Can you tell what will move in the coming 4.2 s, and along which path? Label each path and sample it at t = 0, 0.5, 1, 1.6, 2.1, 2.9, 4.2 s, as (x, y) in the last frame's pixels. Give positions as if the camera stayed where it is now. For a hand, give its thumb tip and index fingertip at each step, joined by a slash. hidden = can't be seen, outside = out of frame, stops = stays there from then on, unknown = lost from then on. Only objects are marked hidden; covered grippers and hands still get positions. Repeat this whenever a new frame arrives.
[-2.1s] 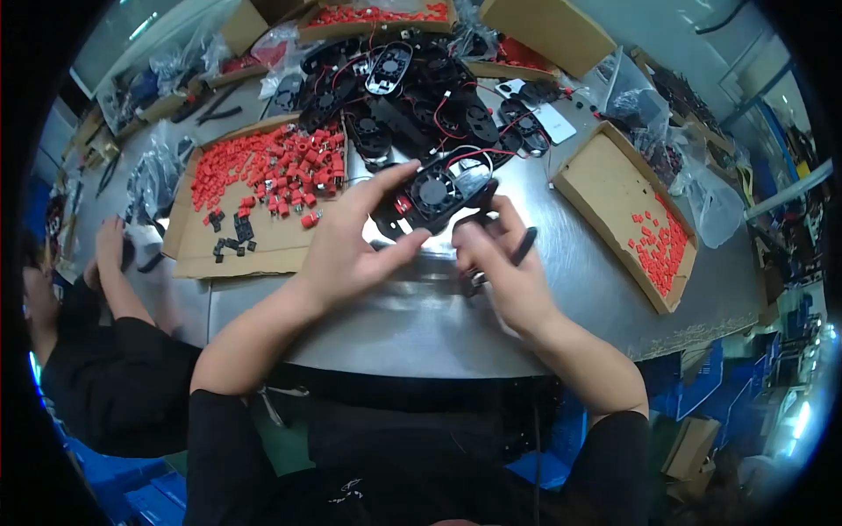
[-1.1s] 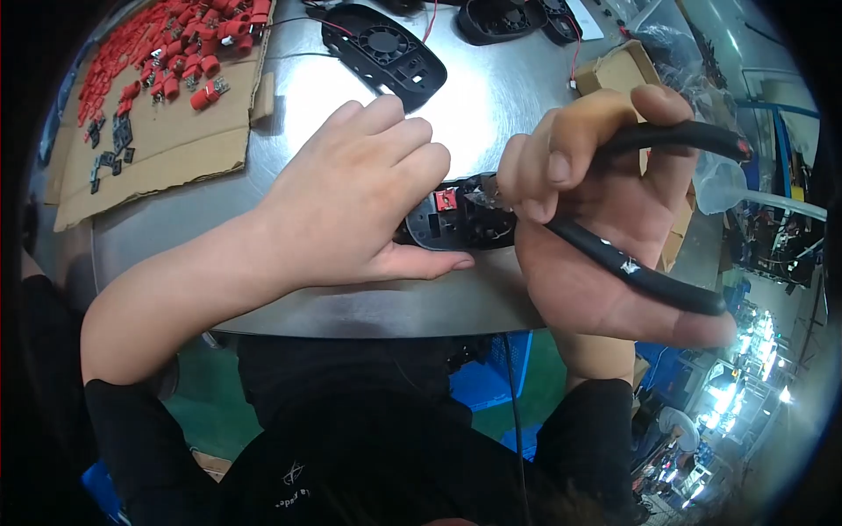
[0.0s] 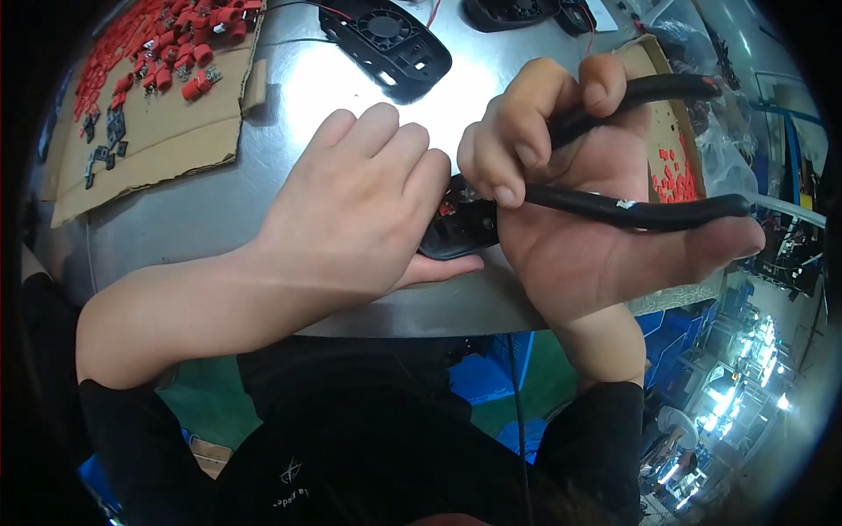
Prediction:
black oval fan housing: (454, 224) (444, 226) (449, 225) (443, 222) outside hidden hidden
black-handled cutting pliers: (559, 168) (561, 214) (581, 222) (561, 197) (581, 88) hidden (553, 84)
left hand: (437, 256)/(419, 184) (437, 258)/(429, 189) (436, 264)/(409, 190) (442, 261)/(409, 188) (293, 6)/(238, 2) unknown
right hand: (767, 255)/(594, 89) (714, 393)/(591, 181) (721, 421)/(676, 174) (749, 359)/(615, 117) (682, 102)/(607, 41) (456, 75)/outside (379, 201)/(383, 173)

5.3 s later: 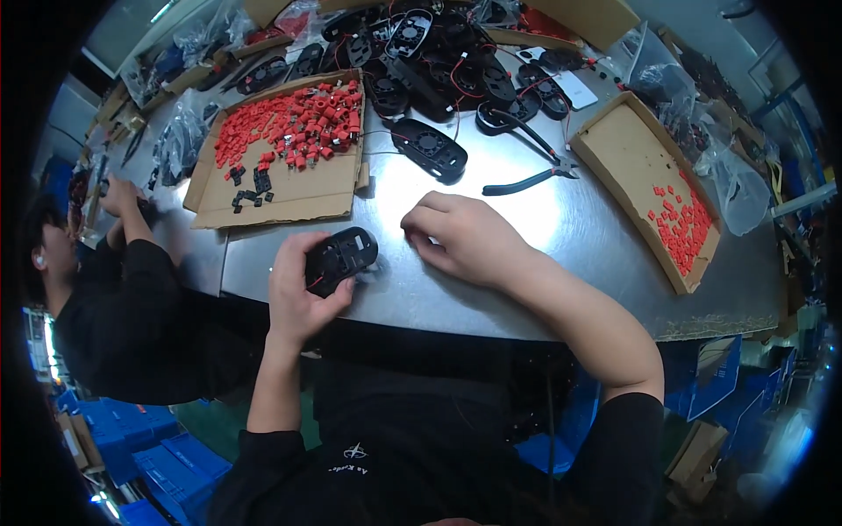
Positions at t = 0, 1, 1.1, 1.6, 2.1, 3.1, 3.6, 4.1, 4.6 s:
black oval fan housing: (339, 259) (342, 256) (344, 249) (424, 206) (423, 236) stops
red connector with metal pins: (408, 233) (428, 239) (428, 239) (427, 245) (432, 240) stops
left hand: (349, 280)/(326, 239) (351, 276)/(328, 234) (353, 271)/(331, 227) (420, 235)/(425, 173) (412, 264)/(417, 206) (409, 269)/(405, 213) stops
right hand: (417, 247)/(417, 227) (420, 256)/(437, 232) (423, 253)/(435, 229) (448, 244)/(436, 166) (448, 266)/(436, 206) (441, 267)/(423, 210) (445, 263)/(424, 208) stops

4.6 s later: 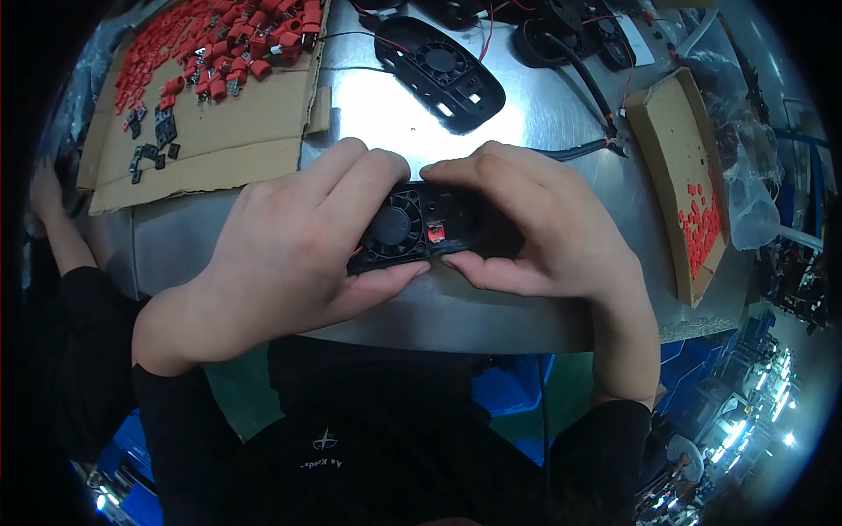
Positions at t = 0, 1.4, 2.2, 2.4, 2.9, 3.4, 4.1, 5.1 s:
black oval fan housing: (414, 224) (410, 227) (464, 201) (471, 193) (490, 193) (456, 198) (427, 204) (438, 207)
small flat red plastic cap: hidden hidden hidden hidden hidden hidden (527, 213) (459, 216)
left hand: (391, 263)/(397, 180) (395, 272)/(389, 191) (444, 238)/(442, 165) (442, 235)/(451, 154) (456, 240)/(465, 159) (438, 239)/(440, 139) (412, 246)/(421, 139) (416, 256)/(429, 147)
right hand: (457, 262)/(431, 173) (474, 214)/(432, 171) (478, 163)/(454, 117) (263, 80)/(226, 83) (182, 57)/(184, 44) (531, 117)/(525, 99) (533, 230)/(540, 208) (475, 236)/(471, 197)

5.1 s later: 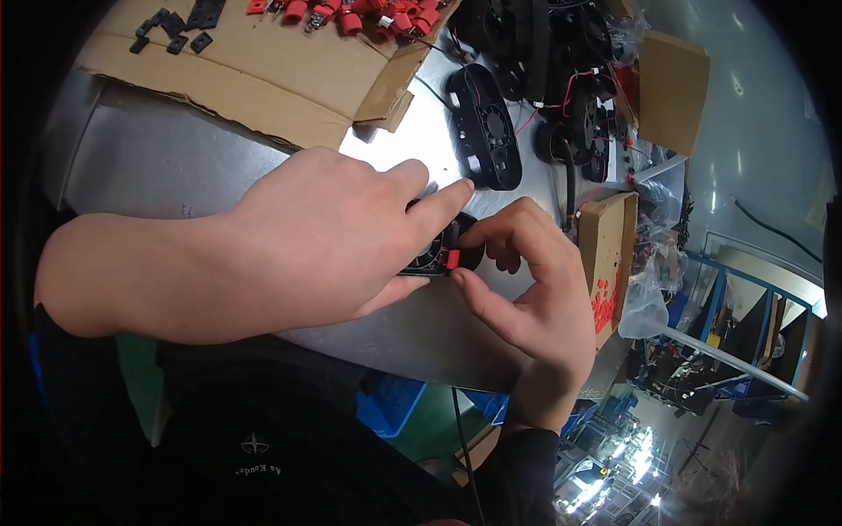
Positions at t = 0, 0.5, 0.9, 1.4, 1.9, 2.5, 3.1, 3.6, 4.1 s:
black-handled cutting pliers: (568, 197) (568, 197) (568, 197) (568, 197) (568, 197) (568, 197) (606, 265) (599, 331) (576, 331)
black oval fan housing: (434, 243) (434, 246) (433, 244) (438, 244) (433, 243) (424, 240) (430, 250) (438, 268) (444, 272)
small flat red plastic cap: (453, 259) (450, 258) (448, 255) (452, 256) (443, 249) (436, 256) (435, 267) (446, 284) (449, 287)
left hand: (394, 279)/(448, 189) (394, 278)/(446, 186) (393, 275)/(444, 184) (397, 276)/(450, 185) (388, 276)/(447, 185) (416, 278)/(452, 195) (417, 290)/(450, 221) (417, 299)/(462, 232) (410, 297)/(460, 236)
right hand: (461, 280)/(471, 247) (462, 262)/(466, 242) (455, 261)/(465, 248) (508, 273)/(487, 251) (483, 269)/(466, 244) (524, 224)/(590, 151) (624, 273)/(623, 196) (672, 390)/(622, 306) (663, 447)/(680, 282)

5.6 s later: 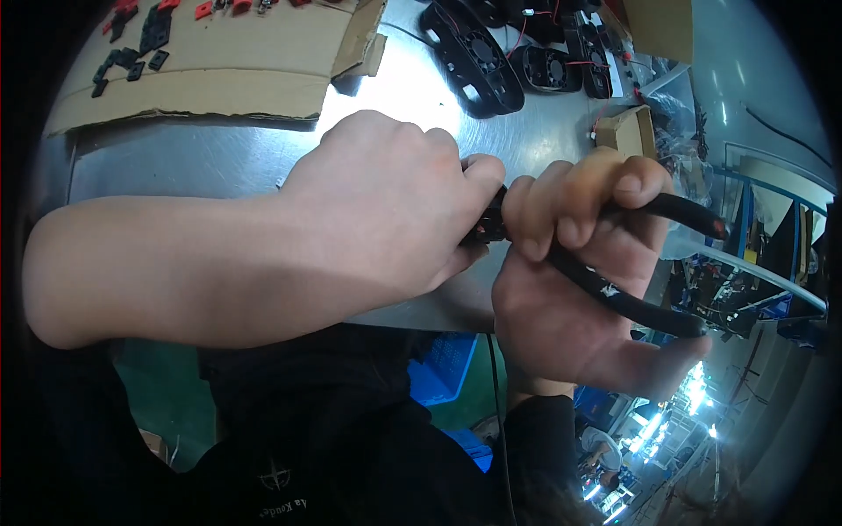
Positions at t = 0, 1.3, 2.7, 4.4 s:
black-handled cutting pliers: (585, 250) (614, 233) (590, 283) (634, 194)
black oval fan housing: (482, 217) (457, 224) (493, 212) (477, 221)
left hand: (444, 246)/(445, 191) (425, 245)/(437, 182) (427, 234)/(482, 162) (449, 241)/(446, 176)
right hand: (714, 393)/(628, 176) (739, 293)/(574, 240) (660, 445)/(632, 272) (728, 178)/(634, 214)

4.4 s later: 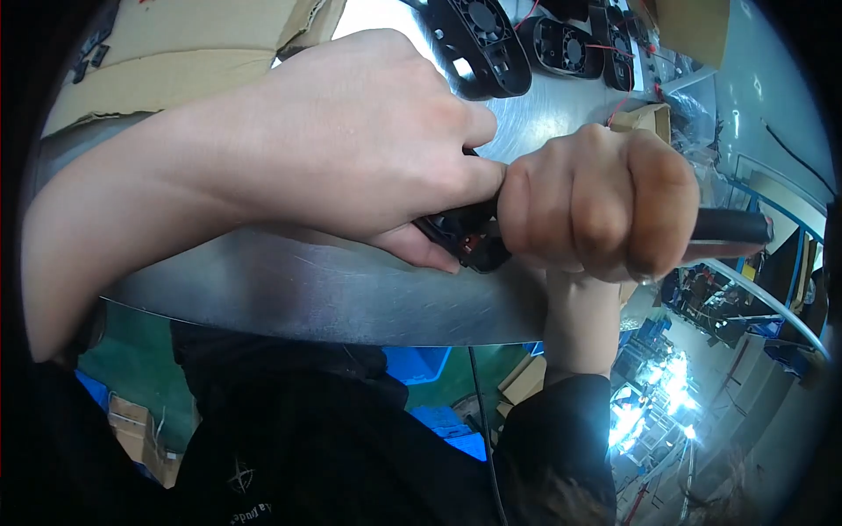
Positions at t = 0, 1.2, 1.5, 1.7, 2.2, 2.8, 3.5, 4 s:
black-handled cutting pliers: (658, 230) (623, 261) (614, 291) (601, 289) (612, 282) (628, 282) (629, 308) (639, 325)
black oval fan housing: (460, 226) (497, 194) (498, 189) (486, 177) (498, 190) (479, 196) (479, 209) (467, 225)
small flat red plastic cap: (470, 243) hidden hidden (485, 193) (485, 201) (485, 211) (480, 226) hidden
left hand: (426, 246)/(427, 170) (421, 204)/(495, 135) (421, 204)/(494, 128) (428, 209)/(480, 122) (423, 216)/(491, 131) (431, 230)/(474, 146) (412, 236)/(487, 153) (425, 262)/(493, 171)
right hand: (772, 237)/(657, 263) (714, 431)/(696, 209) (666, 470)/(668, 264) (630, 474)/(643, 294) (668, 471)/(673, 278) (690, 442)/(668, 283) (692, 446)/(653, 283) (702, 428)/(612, 299)

